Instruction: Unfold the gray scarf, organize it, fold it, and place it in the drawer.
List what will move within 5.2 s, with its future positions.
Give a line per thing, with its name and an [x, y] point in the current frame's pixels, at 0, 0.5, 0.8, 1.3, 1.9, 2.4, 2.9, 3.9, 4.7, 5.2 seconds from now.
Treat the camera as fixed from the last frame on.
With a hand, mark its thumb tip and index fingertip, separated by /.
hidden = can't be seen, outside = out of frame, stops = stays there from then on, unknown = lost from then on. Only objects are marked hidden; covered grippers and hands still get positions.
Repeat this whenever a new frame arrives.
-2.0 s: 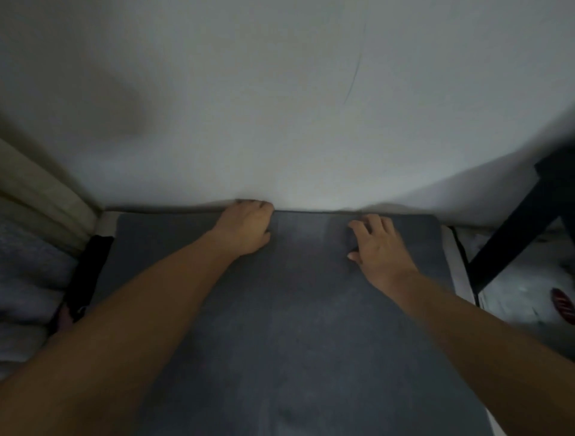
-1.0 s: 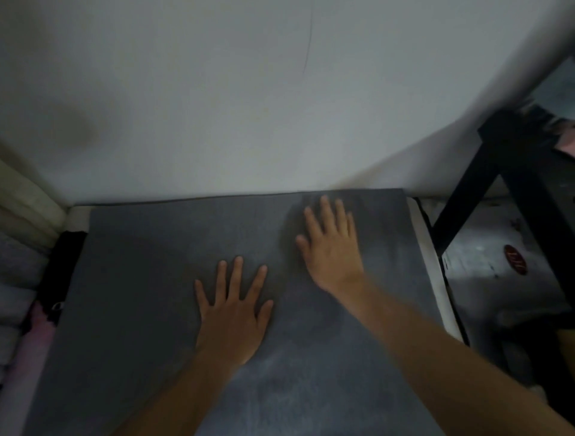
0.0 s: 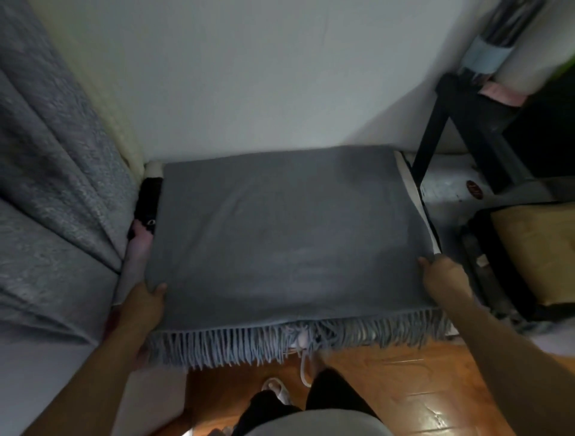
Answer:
gray fringed scarf: [287, 243] [289, 264] [292, 248] [288, 250] [290, 249] [292, 249] [290, 250] [287, 250] [288, 245] [291, 243]
left hand: [164, 287]/[152, 291] [234, 289]/[216, 271] [267, 240]/[255, 220] [269, 241]/[255, 223] [268, 240]/[254, 222] [268, 241]/[254, 221] [267, 241]/[254, 221] [268, 240]/[255, 220] [268, 241]/[254, 221] [297, 199]/[291, 180]
right hand: [420, 260]/[433, 271] [369, 261]/[379, 251] [321, 200]/[330, 185] [366, 174]/[376, 170] [388, 172]/[390, 169] [322, 185]/[322, 179] [320, 179]/[323, 175] [326, 185]/[326, 179] [320, 195]/[328, 180] [317, 199]/[325, 182]

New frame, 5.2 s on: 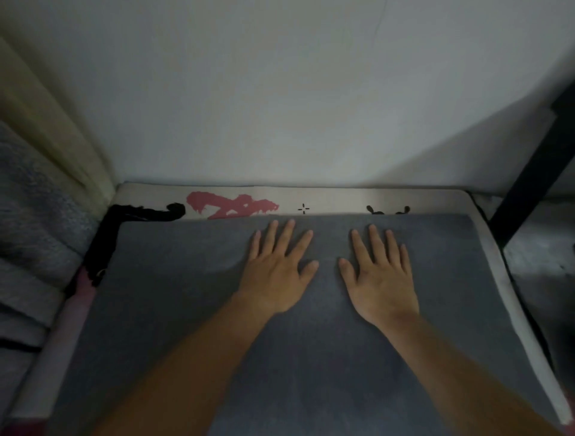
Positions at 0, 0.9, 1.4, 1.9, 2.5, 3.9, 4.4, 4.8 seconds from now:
gray fringed scarf: [301, 324] [303, 329] outside outside outside outside hidden hidden
left hand: [315, 257]/[308, 225] [146, 233]/[135, 234] [122, 294]/[111, 283] outside/[234, 412] outside unknown
right hand: [345, 258]/[358, 230] [416, 244]/[431, 228] [424, 326]/[433, 311] outside outside [417, 228]/[394, 241] unknown

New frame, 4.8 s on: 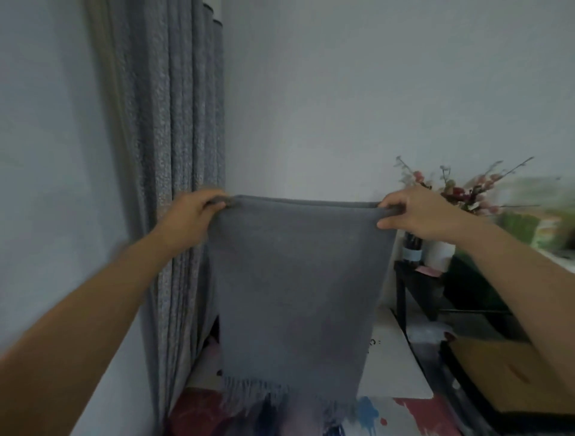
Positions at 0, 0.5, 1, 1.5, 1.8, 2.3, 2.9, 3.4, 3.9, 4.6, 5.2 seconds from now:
gray fringed scarf: [298, 301] [375, 357] [406, 356] [392, 359] [363, 328] [324, 307] [320, 315] [321, 334] [321, 328] [323, 332] [328, 347]
left hand: [220, 202]/[235, 197] [283, 259]/[315, 255] [289, 260]/[317, 255] [277, 259]/[301, 254] [263, 231]/[286, 231] [280, 254]/[289, 253] [283, 266]/[285, 266] [283, 337]/[286, 337] [284, 295]/[283, 287] [283, 333]/[278, 319] [323, 337]/[319, 327]
right hand: [378, 224]/[377, 219] [444, 248]/[443, 251] [480, 250]/[497, 258] [479, 251]/[466, 241] [425, 217]/[425, 219] [363, 247]/[362, 251] [362, 268]/[360, 269] [363, 346]/[364, 347] [358, 290]/[357, 289] [368, 341]/[367, 339] [352, 314]/[352, 318]

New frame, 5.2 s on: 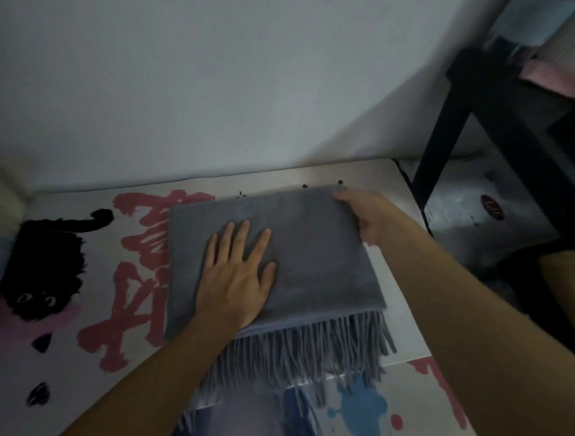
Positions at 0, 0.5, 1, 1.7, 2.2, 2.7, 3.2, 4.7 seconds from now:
gray fringed scarf: [283, 274] [280, 272] [276, 276] [272, 275] [273, 275] [295, 343] [305, 362] hidden
left hand: [271, 263]/[261, 233] [271, 262]/[261, 229] [273, 263]/[262, 228] [219, 236]/[208, 209] [218, 251]/[210, 242] [225, 413]/[237, 425] outside unknown
right hand: [331, 197]/[329, 204] [333, 187]/[341, 176] [298, 225]/[298, 194] [326, 265]/[344, 265] [341, 271]/[346, 278] [358, 264]/[356, 252] outside unknown

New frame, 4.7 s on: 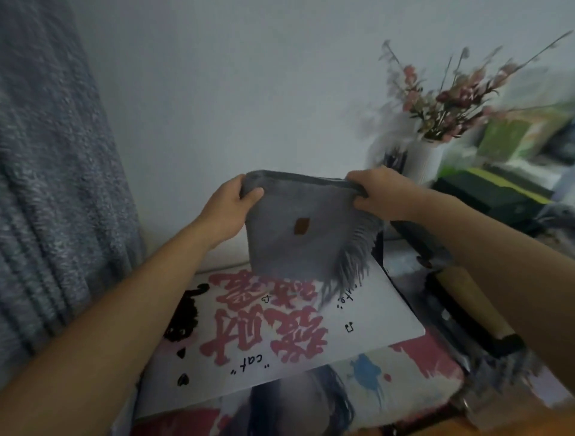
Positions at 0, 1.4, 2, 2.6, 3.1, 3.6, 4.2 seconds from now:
gray fringed scarf: [305, 229] [314, 352] [311, 338] [310, 342] [292, 340] [267, 368] [288, 355]
left hand: [262, 188]/[265, 185] [287, 349]/[286, 359] [315, 348]/[308, 329] [290, 346]/[272, 330] [272, 331]/[269, 312] [236, 370]/[229, 355] [258, 333]/[254, 319]
right hand: [358, 200]/[357, 197] [352, 339]/[346, 336] [323, 308]/[325, 310] [359, 304]/[358, 296] [317, 341]/[314, 328] [269, 347]/[266, 327] [309, 370]/[310, 381]

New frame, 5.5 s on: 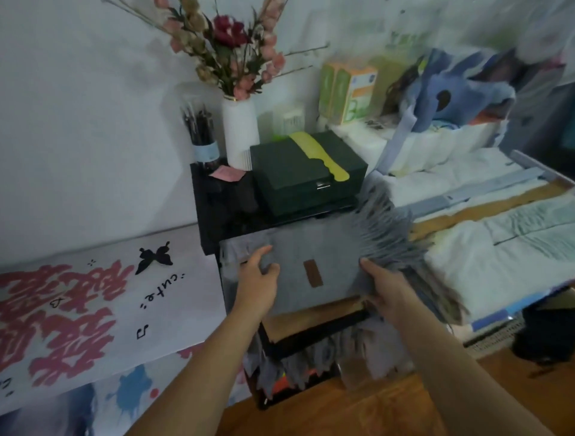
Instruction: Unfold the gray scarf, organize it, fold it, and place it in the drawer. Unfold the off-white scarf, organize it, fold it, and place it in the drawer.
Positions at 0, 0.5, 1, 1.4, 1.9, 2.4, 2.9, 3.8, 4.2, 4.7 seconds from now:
gray fringed scarf: [319, 261] [313, 277] [305, 275] [303, 284] [304, 280] [299, 281] [316, 278] hidden hidden hidden
left hand: [274, 260]/[274, 243] [277, 288]/[267, 271] [276, 286]/[275, 272] [267, 294]/[268, 270] [271, 288]/[270, 265] [283, 273]/[259, 259] [232, 298]/[234, 306] outside outside unknown
right hand: [360, 261]/[361, 262] [370, 276]/[376, 277] [341, 246]/[342, 234] [358, 269]/[357, 277] [343, 250]/[349, 246] [313, 259]/[320, 243] [276, 291]/[271, 278] outside outside unknown

